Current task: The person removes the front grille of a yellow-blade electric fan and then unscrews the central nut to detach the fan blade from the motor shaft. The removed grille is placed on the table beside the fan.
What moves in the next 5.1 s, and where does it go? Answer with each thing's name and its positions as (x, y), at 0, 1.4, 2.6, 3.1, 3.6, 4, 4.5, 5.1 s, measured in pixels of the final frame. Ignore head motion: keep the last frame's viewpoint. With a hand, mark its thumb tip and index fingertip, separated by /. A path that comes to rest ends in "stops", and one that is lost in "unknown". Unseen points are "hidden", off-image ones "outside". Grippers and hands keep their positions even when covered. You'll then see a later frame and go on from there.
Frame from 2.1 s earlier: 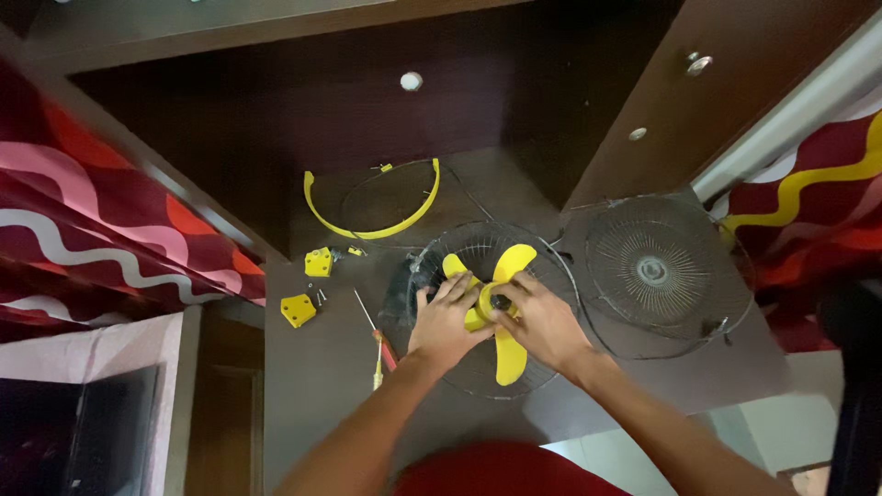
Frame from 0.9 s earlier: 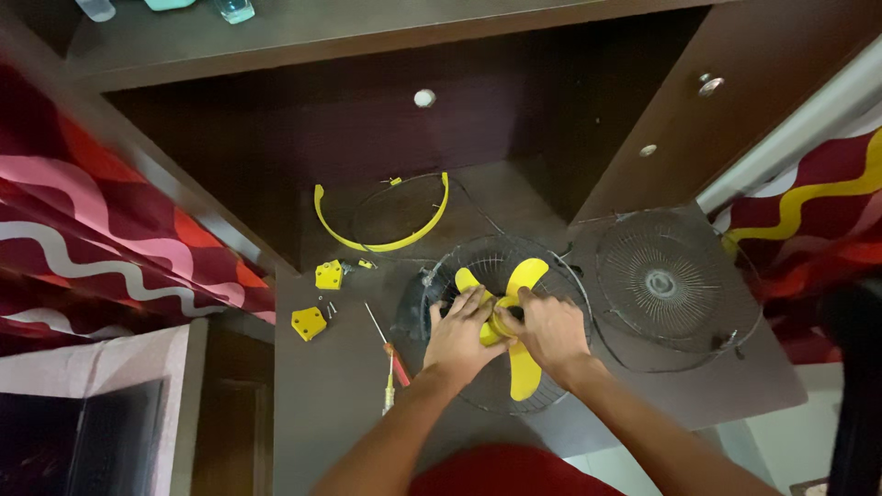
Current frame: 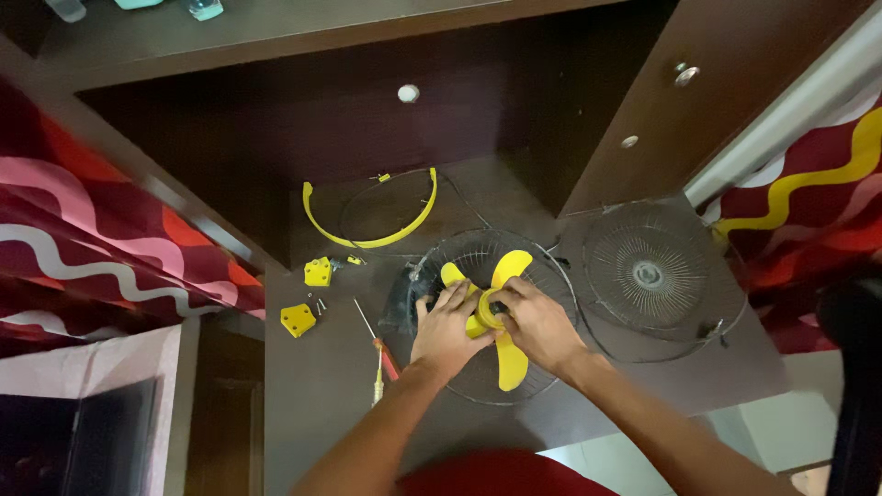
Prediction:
right hand: (504, 320)/(493, 301) (482, 295)/(502, 300) (487, 315)/(499, 300) (479, 304)/(507, 301) (510, 308)/(489, 289) (484, 296)/(517, 313) (487, 299)/(512, 307) (487, 317)/(499, 302)

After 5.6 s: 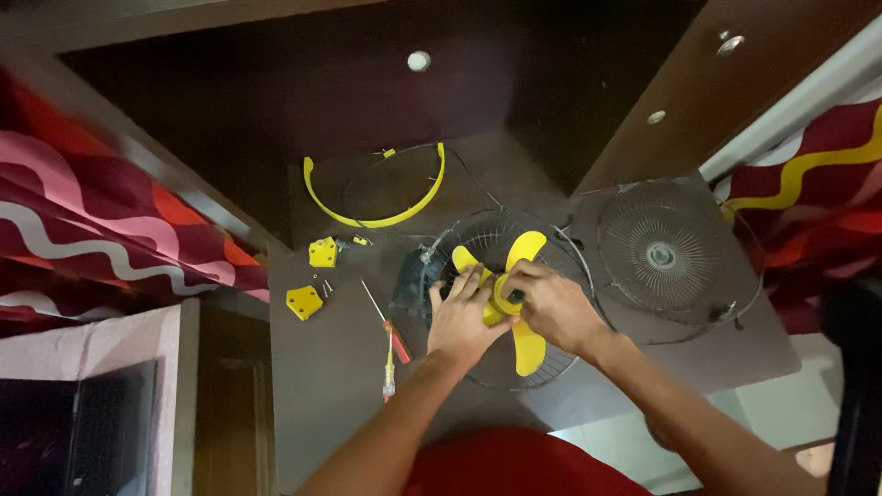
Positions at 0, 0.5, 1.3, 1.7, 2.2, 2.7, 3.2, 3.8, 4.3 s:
right hand: (524, 310)/(504, 293) (509, 303)/(506, 286) (513, 311)/(505, 298) (512, 305)/(504, 283) (509, 296)/(509, 286) (512, 288)/(519, 277) (513, 290)/(535, 298) (513, 286)/(531, 280) (509, 296)/(529, 281)

